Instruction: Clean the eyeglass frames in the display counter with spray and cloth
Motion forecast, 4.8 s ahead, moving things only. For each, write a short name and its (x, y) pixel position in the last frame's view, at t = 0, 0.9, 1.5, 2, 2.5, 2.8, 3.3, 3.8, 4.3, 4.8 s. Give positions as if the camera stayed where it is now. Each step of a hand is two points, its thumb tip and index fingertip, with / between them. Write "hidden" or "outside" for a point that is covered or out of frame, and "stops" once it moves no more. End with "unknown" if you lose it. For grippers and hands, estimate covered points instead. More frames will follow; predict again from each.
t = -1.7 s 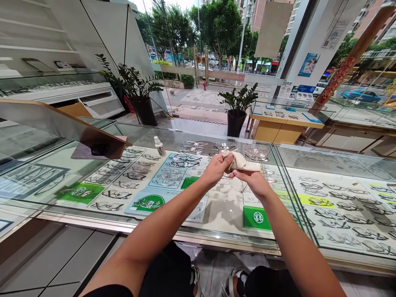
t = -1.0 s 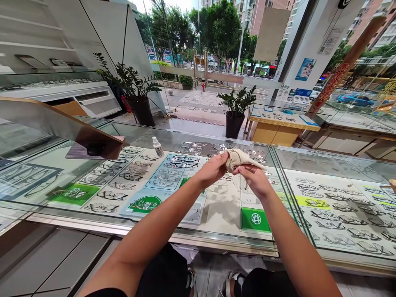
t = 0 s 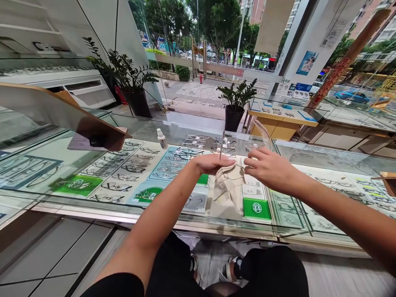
cream cleaning cloth: (230, 183) (241, 156) (240, 163) (238, 159) (237, 164) (243, 164) (240, 162) stops
clear-framed eyeglasses: (240, 157) (249, 149) (242, 151) stops
left hand: (235, 164)/(232, 172) (236, 147)/(242, 153) (241, 151)/(242, 162) (247, 153)/(247, 156) (246, 152)/(244, 156) (246, 155)/(245, 160) (245, 154)/(243, 159) (244, 152)/(243, 156) (246, 154)/(244, 152) (247, 158)/(246, 152)
right hand: (249, 171)/(251, 176) (255, 141)/(252, 149) (246, 143)/(240, 147) (245, 147)/(239, 149) (245, 148)/(243, 151) (248, 146)/(247, 149) (247, 147)/(245, 150) stops

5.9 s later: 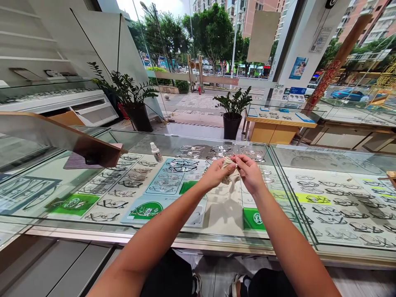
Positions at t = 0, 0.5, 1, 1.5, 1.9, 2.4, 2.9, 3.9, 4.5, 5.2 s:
cream cleaning cloth: (228, 168) (223, 163) (224, 164) (241, 170) (230, 173) hidden hidden (137, 192) stops
clear-framed eyeglasses: (233, 163) (242, 157) (242, 157) (249, 153) (248, 156) (248, 156) (229, 168) (267, 98) (248, 106) (249, 107)
left hand: (237, 165)/(238, 165) (218, 146)/(220, 155) (219, 146)/(223, 155) (244, 177)/(253, 161) (229, 157)/(238, 165) (159, 169)/(162, 175) (197, 179)/(199, 159) (257, 102)/(235, 71) (238, 112)/(217, 92) (243, 117)/(224, 92)
right hand: (236, 158)/(233, 159) (252, 151)/(250, 151) (250, 151)/(248, 152) (250, 151)/(249, 153) (254, 150)/(253, 151) (252, 154)/(250, 157) (243, 167)/(242, 170) (270, 119)/(303, 81) (257, 118)/(281, 94) (255, 114)/(274, 97)

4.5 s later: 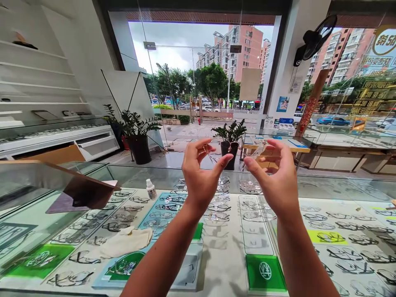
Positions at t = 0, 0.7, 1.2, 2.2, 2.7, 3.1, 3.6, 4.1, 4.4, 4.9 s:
left hand: (231, 157)/(212, 141) (235, 161)/(218, 142) (238, 164)/(218, 145) (234, 161)/(216, 142) (235, 159)/(219, 139) (234, 158)/(215, 141) (237, 161)/(215, 143) (237, 161)/(215, 146) (238, 160)/(214, 146) (236, 158)/(218, 144)
right hand: (248, 162)/(266, 140) (245, 159)/(260, 143) (249, 162)/(264, 146) (248, 163)/(263, 146) (248, 164)/(266, 146) (248, 164)/(266, 144) (250, 162)/(262, 143) (249, 161)/(259, 143) (249, 162)/(259, 144) (251, 161)/(263, 142)

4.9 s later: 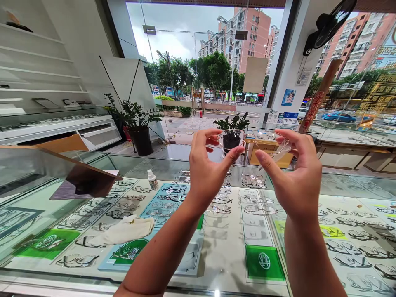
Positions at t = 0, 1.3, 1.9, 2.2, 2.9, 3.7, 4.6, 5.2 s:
clear-framed eyeglasses: (249, 143) (250, 151) (250, 154) (249, 159) (248, 149) (241, 141) (253, 162) (262, 181)
left hand: (243, 149)/(223, 133) (250, 164)/(232, 133) (250, 166)/(239, 138) (249, 167)/(239, 137) (229, 134)/(242, 142) (246, 150)/(242, 154) (247, 166)/(246, 168) (256, 183)/(256, 185)
right hand: (259, 152)/(274, 132) (264, 155)/(259, 154) (257, 164)/(258, 166) (255, 163)/(254, 164) (261, 149)/(260, 149) (248, 151)/(246, 153) (285, 165)/(293, 182) (308, 173)/(296, 186)

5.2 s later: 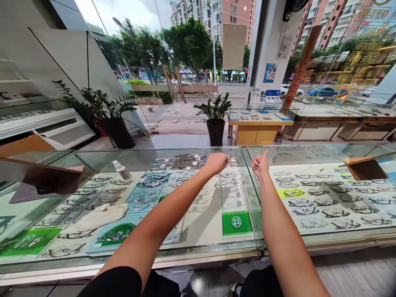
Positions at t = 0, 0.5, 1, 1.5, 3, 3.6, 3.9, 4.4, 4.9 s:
thin black-framed eyeglasses: hidden hidden (232, 160) (226, 155) (196, 173) (194, 163) (196, 166) (200, 166) (184, 163)
left hand: (225, 163)/(226, 165) (226, 167)/(227, 167) (226, 163)/(227, 163) (224, 155)/(222, 156) (197, 172)/(196, 174) (191, 169)/(190, 171) (194, 170)/(194, 172) (198, 171)/(197, 174) (184, 162)/(183, 163)
right hand: (269, 149)/(260, 161) (269, 149)/(259, 161) (252, 154)/(256, 156) (248, 155)/(255, 156) (200, 176)/(208, 171) (215, 165)/(219, 164) (199, 171)/(203, 165) (205, 173)/(206, 158) (206, 167)/(212, 160)

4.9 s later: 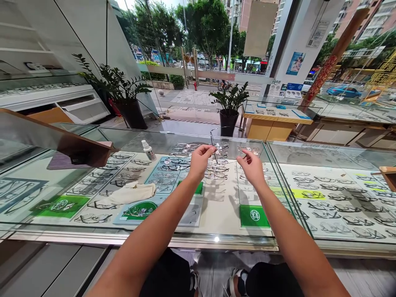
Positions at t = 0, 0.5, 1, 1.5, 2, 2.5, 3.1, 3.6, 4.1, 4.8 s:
thin black-framed eyeglasses: (216, 148) (235, 154) (242, 153) (242, 152) (247, 147) (238, 154) (231, 161) (244, 154) stops
small white spray bottle: (148, 150) (148, 150) (148, 150) (147, 151) (156, 142) (212, 156) (219, 157) (226, 164) (177, 139) (147, 153)
left hand: (217, 147)/(214, 149) (230, 159)/(228, 160) (200, 142)/(197, 134) (156, 148)/(140, 146) (161, 141)/(158, 137) (205, 142)/(216, 162) (223, 151)/(221, 162) (236, 163)/(227, 170) (181, 141)/(180, 140) (156, 153)/(144, 148)
right hand: (238, 156)/(241, 150) (226, 164)/(225, 156) (234, 160)/(229, 158) (237, 159)/(232, 158) (244, 154)/(238, 156) (236, 158)/(230, 163) (230, 163)/(225, 170) (241, 154)/(238, 158) stops

